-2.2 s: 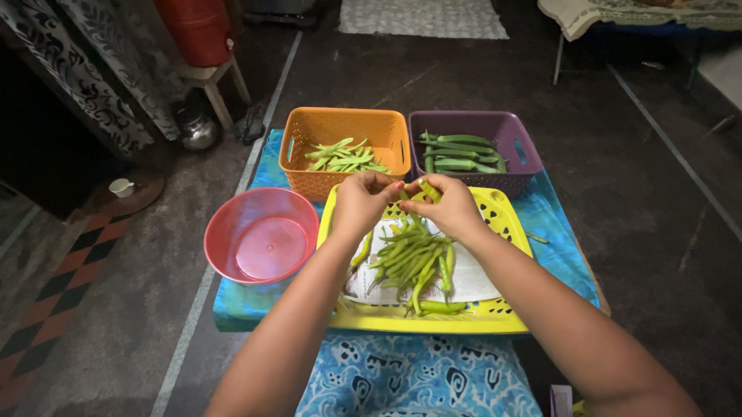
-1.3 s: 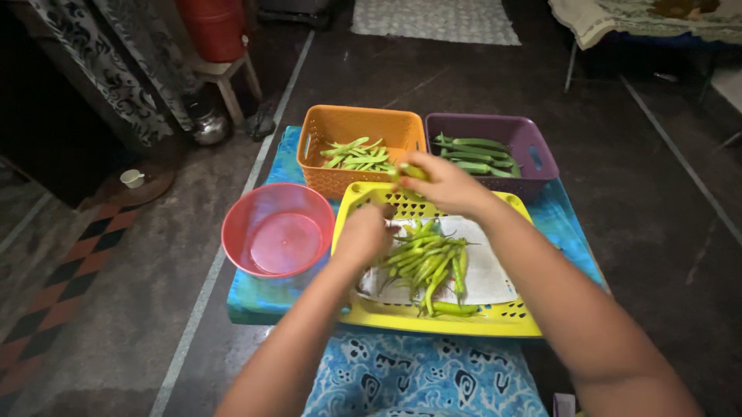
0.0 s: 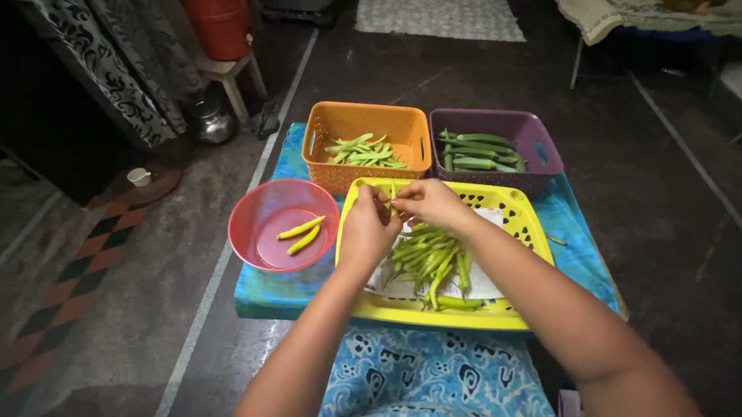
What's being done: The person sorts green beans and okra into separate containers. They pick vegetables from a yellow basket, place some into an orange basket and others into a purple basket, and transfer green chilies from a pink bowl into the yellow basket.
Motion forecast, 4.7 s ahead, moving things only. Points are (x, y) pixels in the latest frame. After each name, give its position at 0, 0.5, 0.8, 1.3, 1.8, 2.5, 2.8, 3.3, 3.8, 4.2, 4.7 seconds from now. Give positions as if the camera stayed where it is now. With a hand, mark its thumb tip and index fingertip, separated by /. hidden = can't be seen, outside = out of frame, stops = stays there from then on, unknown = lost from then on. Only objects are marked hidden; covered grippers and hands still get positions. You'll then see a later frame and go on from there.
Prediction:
long yellow-green chili: (393, 199) (410, 185) (397, 199) (416, 192) (452, 220) (451, 191) (451, 184) (374, 160) (309, 193) (316, 230) (316, 230)
light green chili: hidden hidden hidden hidden hidden (421, 205) (405, 202) (361, 185) (288, 208) (275, 213) (287, 217)
left hand: (395, 215)/(379, 198) (391, 206)/(384, 210) (394, 200)/(382, 207) (397, 193)/(400, 199) (413, 225)/(402, 216) (417, 216)/(408, 209) (400, 211)/(405, 210) (360, 199)/(357, 190) (300, 206)/(295, 203) (284, 206)/(279, 198) (296, 209)/(299, 198)
right hand: (395, 202)/(395, 203) (416, 176)/(419, 166) (400, 203)/(395, 190) (416, 197)/(409, 189) (450, 234)/(445, 227) (436, 204)/(439, 198) (429, 198)/(426, 195) (358, 162)/(352, 170) (310, 200)/(304, 191) (346, 216)/(345, 209) (374, 240)/(363, 238)

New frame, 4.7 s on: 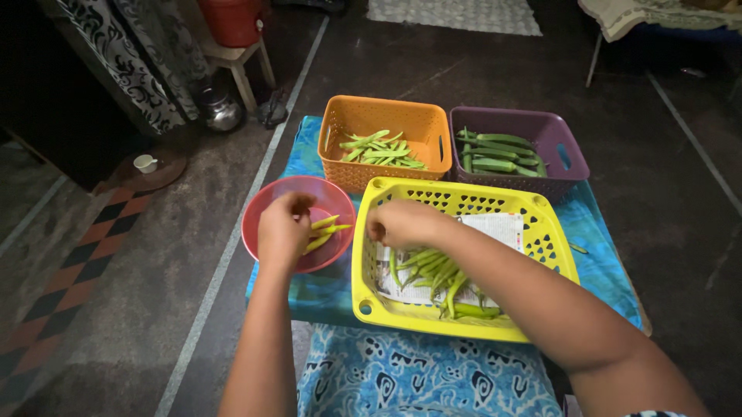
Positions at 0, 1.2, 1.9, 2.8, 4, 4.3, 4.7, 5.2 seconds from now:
light green chili: (298, 218) (327, 222) (312, 239) stops
small bunch of green chilies: hidden hidden (436, 228) (456, 221) (444, 212) (444, 217) (445, 219) (430, 208)
left hand: (308, 210)/(311, 198) (339, 214)/(336, 203) (441, 238)/(435, 223) (451, 219)/(439, 223) (443, 213)/(434, 208) (447, 221)/(437, 213) (445, 223)/(439, 215) (432, 213)/(423, 203)
right hand: (388, 243)/(377, 241) (394, 208)/(389, 196) (448, 240)/(447, 234) (466, 201)/(475, 205) (459, 213)/(458, 204) (461, 218)/(463, 213) (465, 213)/(461, 211) (458, 230)/(453, 221)

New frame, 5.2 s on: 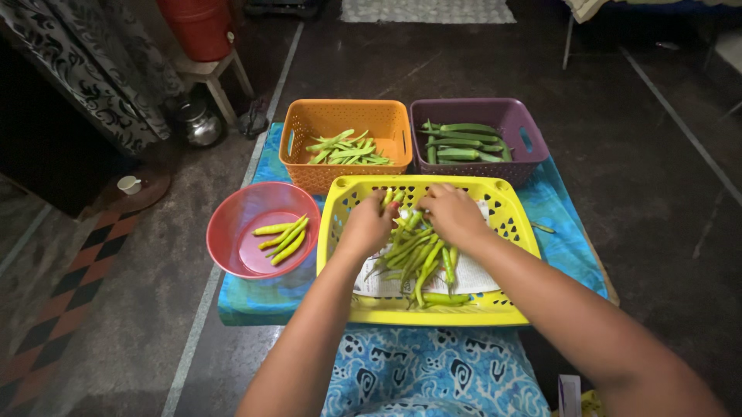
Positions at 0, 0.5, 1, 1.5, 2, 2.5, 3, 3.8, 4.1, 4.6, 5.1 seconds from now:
small bunch of green chilies: (392, 199) (397, 198) (408, 199) (392, 207) (369, 195) (354, 187) (293, 217) (283, 241) stops
large bunch of green chilies: (420, 251) (420, 251) (420, 251) (420, 251) (420, 251) (420, 251) (420, 251) (410, 257) (409, 257) (404, 230) (355, 178)
left hand: (395, 204)/(387, 195) (395, 200)/(387, 201) (402, 206)/(402, 204) (386, 210)/(384, 203) (370, 199)/(372, 201) (357, 191)/(363, 188) (297, 219)/(284, 213) (393, 275)/(390, 243) (407, 289)/(394, 246) (391, 243)/(385, 217) (356, 215)/(349, 197)
right hand: (425, 218)/(419, 209) (418, 199)/(414, 192) (423, 194)/(422, 193) (423, 193)/(420, 192) (408, 239)/(406, 226) (374, 194)/(373, 180) (416, 234)/(409, 216) (434, 284)/(409, 241) (430, 283)/(410, 246) (431, 244)/(415, 216) (390, 196)/(379, 171)

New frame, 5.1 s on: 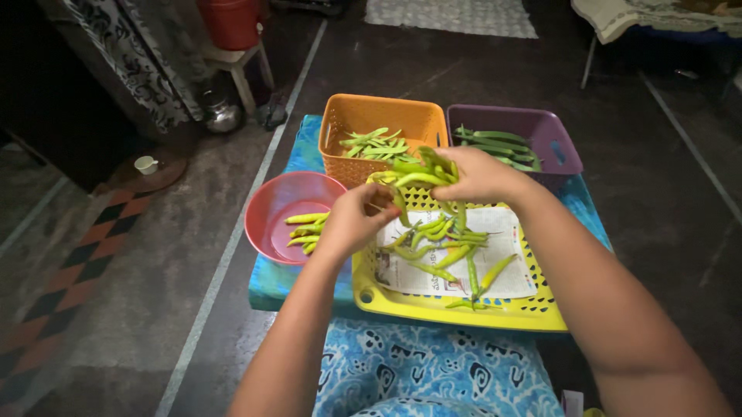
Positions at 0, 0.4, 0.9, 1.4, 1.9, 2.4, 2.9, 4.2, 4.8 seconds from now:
large bunch of green chilies: (422, 174) (334, 158) (306, 216) (318, 220) stops
handful of green chilies: (452, 234) (452, 234) (452, 234) (452, 234) (452, 234) (443, 229) (492, 215) (499, 214) (490, 225)
small handful of green chilies: (406, 246) (406, 246) (406, 246) (406, 246) (406, 246) (406, 246) (422, 252) (420, 223) (427, 223)
left hand: (399, 212)/(392, 194) (324, 187)/(324, 180) (285, 210)/(276, 196) (351, 219)/(332, 203) (334, 213)/(318, 201) (381, 209)/(364, 186) (416, 266)/(411, 242) (417, 232)/(406, 222) (431, 232)/(411, 224)
right hand: (435, 197)/(424, 171) (347, 180)/(342, 150) (319, 218)/(309, 194) (340, 203)/(330, 186) (390, 186)/(385, 176) (440, 249)/(437, 234) (470, 229)/(472, 217) (487, 233)/(483, 201) (479, 244)/(477, 224)

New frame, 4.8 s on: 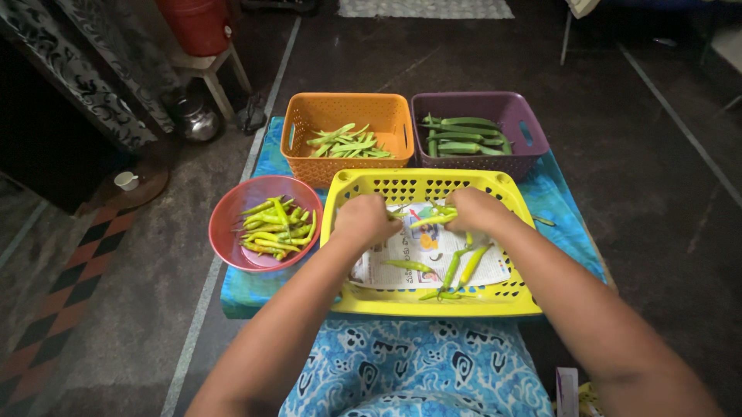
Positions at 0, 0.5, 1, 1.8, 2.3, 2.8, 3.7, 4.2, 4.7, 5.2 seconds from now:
handful of green chilies: (439, 215) (452, 229) (452, 262) (447, 236) (429, 218) (437, 240) (441, 217) (443, 204) (433, 208) (441, 206)
small handful of green chilies: (394, 215) (407, 225) (409, 250) (405, 236) (403, 239) (408, 248) (397, 221) (395, 209) (395, 209) (391, 195)
left hand: (397, 225)/(378, 218) (408, 235)/(400, 227) (408, 279)/(405, 253) (407, 254)/(394, 237) (404, 256)/(389, 246) (404, 267)/(401, 246) (398, 235)/(392, 231) (400, 223)/(391, 218) (393, 222)/(390, 199) (397, 207)/(386, 198)
right hand: (449, 232)/(447, 211) (469, 248)/(459, 231) (476, 287)/(448, 259) (459, 260)/(452, 239) (424, 237)/(435, 226) (435, 266)/(440, 240) (433, 230)/(447, 219) (436, 217)/(442, 211) (435, 226)/(437, 207) (431, 217)/(432, 210)

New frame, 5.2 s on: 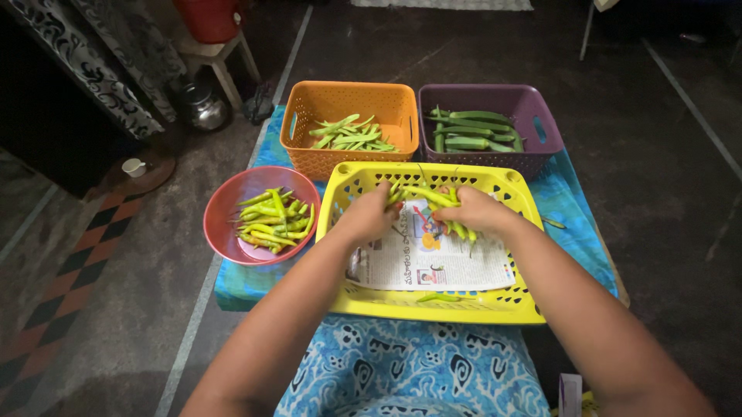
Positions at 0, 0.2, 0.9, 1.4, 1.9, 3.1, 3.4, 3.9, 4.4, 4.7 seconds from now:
handful of green chilies: (445, 207) (441, 209) (433, 215) (452, 192) (386, 175) (274, 217) stops
small handful of green chilies: (394, 195) (395, 197) (398, 193) (365, 173) (350, 157) (260, 222) stops
small green stem piece: (553, 221) (553, 221) (553, 221) (553, 221) (553, 221) (553, 221) (553, 221) (550, 221) (547, 220) (556, 198)
left hand: (400, 207)/(389, 197) (404, 207)/(391, 183) (416, 200)/(408, 202) (382, 167)/(384, 178) (366, 141)/(365, 166) (276, 161)/(238, 160) (345, 193)/(345, 188) (393, 255)/(400, 218) (389, 249)/(397, 211) (394, 239)/(401, 201)
right hand: (435, 218)/(436, 210) (427, 221)/(428, 210) (417, 228)/(418, 219) (431, 198)/(433, 192) (368, 161)/(371, 170) (294, 188)/(281, 178) (380, 211)/(370, 205) (499, 205)/(482, 195) (546, 228)/(547, 218) (585, 202)/(591, 191)

